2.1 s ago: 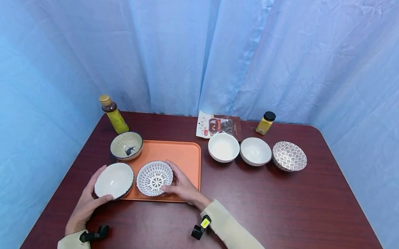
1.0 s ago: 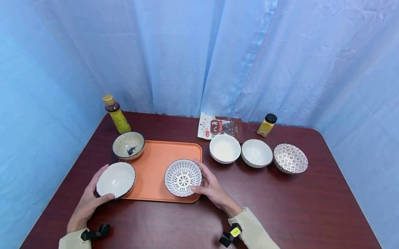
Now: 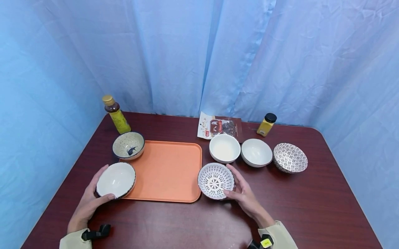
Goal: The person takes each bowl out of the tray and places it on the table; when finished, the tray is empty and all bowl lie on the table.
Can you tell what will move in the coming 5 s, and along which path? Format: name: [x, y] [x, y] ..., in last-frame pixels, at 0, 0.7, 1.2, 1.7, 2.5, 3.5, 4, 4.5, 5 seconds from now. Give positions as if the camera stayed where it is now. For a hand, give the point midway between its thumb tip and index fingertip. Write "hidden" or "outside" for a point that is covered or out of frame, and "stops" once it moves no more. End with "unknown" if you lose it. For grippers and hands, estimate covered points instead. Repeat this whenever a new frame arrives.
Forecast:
white bowl with radial dash pattern: [216, 181] [226, 180] stops
right hand: [228, 177] [238, 176] [239, 175] [255, 173] [235, 160] [185, 146] [166, 145] [155, 144] [146, 144]

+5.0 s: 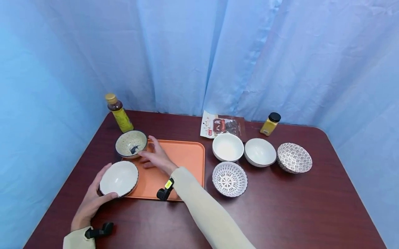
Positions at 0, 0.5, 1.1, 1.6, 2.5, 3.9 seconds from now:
beige bowl with blue motif: [132, 145] [132, 144] [132, 145] [135, 145] [146, 144] [210, 149]
right hand: [149, 143] [145, 141] [146, 141] [149, 140] [161, 138] [225, 146]

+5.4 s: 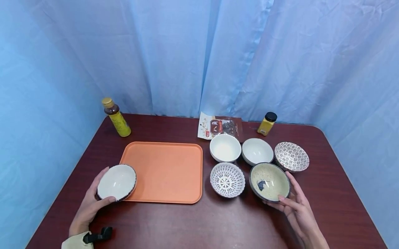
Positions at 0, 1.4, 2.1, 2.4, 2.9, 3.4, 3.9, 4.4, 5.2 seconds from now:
right hand: [285, 181] [282, 186] [313, 179] [294, 169] [231, 162] [185, 162] [152, 167] [137, 171] [129, 173]

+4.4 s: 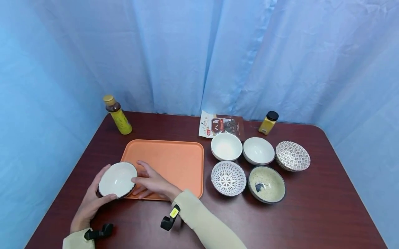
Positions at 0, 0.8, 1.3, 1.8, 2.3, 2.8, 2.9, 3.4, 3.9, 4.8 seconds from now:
white bowl with dark scalloped rim: [118, 181] [118, 180] [125, 179] [138, 170] [158, 166] [191, 163] [198, 162] [226, 162] [251, 166] [297, 182]
left hand: [119, 177] [117, 176] [109, 171] [115, 172] [121, 173] [129, 179] stops
right hand: [138, 169] [131, 171] [138, 169] [153, 161] [173, 155] [207, 153] [213, 154] [241, 156] [265, 161] [313, 180]

